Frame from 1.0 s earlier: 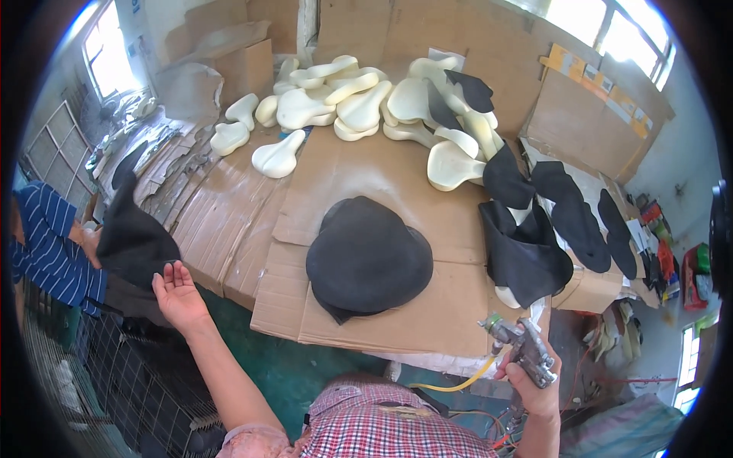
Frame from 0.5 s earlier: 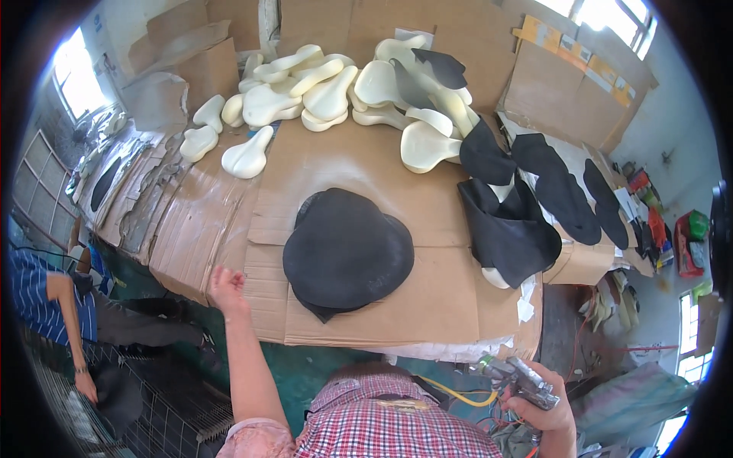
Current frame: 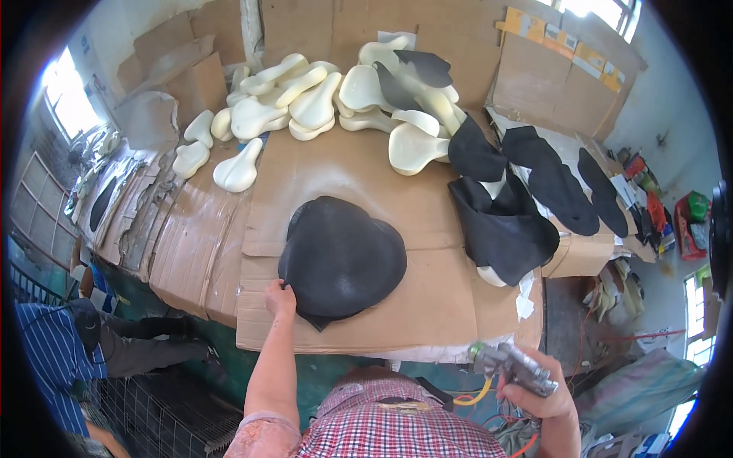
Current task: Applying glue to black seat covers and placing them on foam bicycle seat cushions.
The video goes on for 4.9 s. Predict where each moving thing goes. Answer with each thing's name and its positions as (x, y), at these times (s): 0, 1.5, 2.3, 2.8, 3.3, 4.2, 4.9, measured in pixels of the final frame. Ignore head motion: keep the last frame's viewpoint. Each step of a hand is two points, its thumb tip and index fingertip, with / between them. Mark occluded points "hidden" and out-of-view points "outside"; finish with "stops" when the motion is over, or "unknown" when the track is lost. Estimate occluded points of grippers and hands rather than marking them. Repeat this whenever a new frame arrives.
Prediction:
metal glue spray gun: (518, 368) (529, 367) (531, 380) (518, 337) (524, 370) (536, 377) (529, 345)
black seat cover: (342, 258) (341, 257) (170, 317) (118, 315) hidden hidden hidden
left hand: (290, 288)/(282, 284) (300, 286)/(292, 285) (129, 306)/(128, 299) (179, 300)/(169, 296) (283, 289)/(277, 282) (285, 289)/(278, 286) (304, 300)/(294, 287)
right hand: (505, 393)/(507, 348) (518, 393)/(521, 347) (523, 406)/(523, 363) (501, 363)/(508, 318) (509, 400)/(506, 357) (525, 404)/(525, 362) (517, 367)/(521, 327)

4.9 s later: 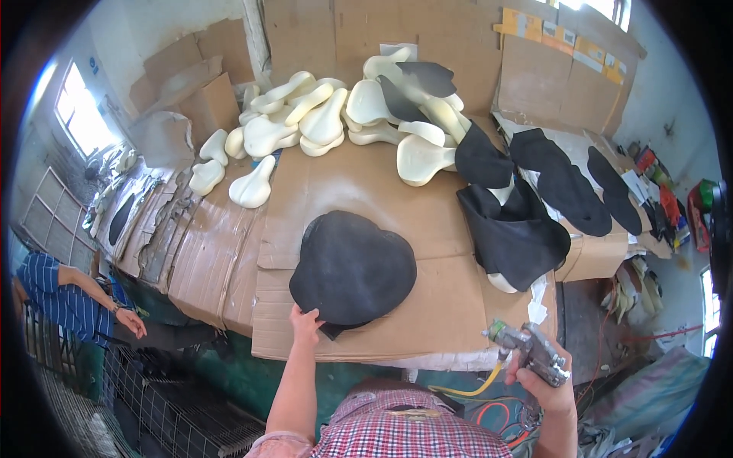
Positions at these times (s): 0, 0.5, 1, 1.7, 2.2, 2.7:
metal glue spray gun: (531, 350) (530, 382) (529, 399) (538, 373) (527, 385) (544, 382)
black seat cover: (353, 270) (246, 294) (198, 308) (121, 373) hidden hidden
left hand: (317, 310)/(308, 297) (199, 278)/(195, 269) (156, 311)/(153, 302) (236, 305)/(228, 301) (307, 303)/(300, 298) (306, 297)/(301, 292)
right hand: (519, 373)/(525, 332) (521, 414)/(522, 366) (519, 426)/(522, 378) (525, 396)/(529, 355) (519, 411)/(518, 369) (535, 405)/(538, 364)

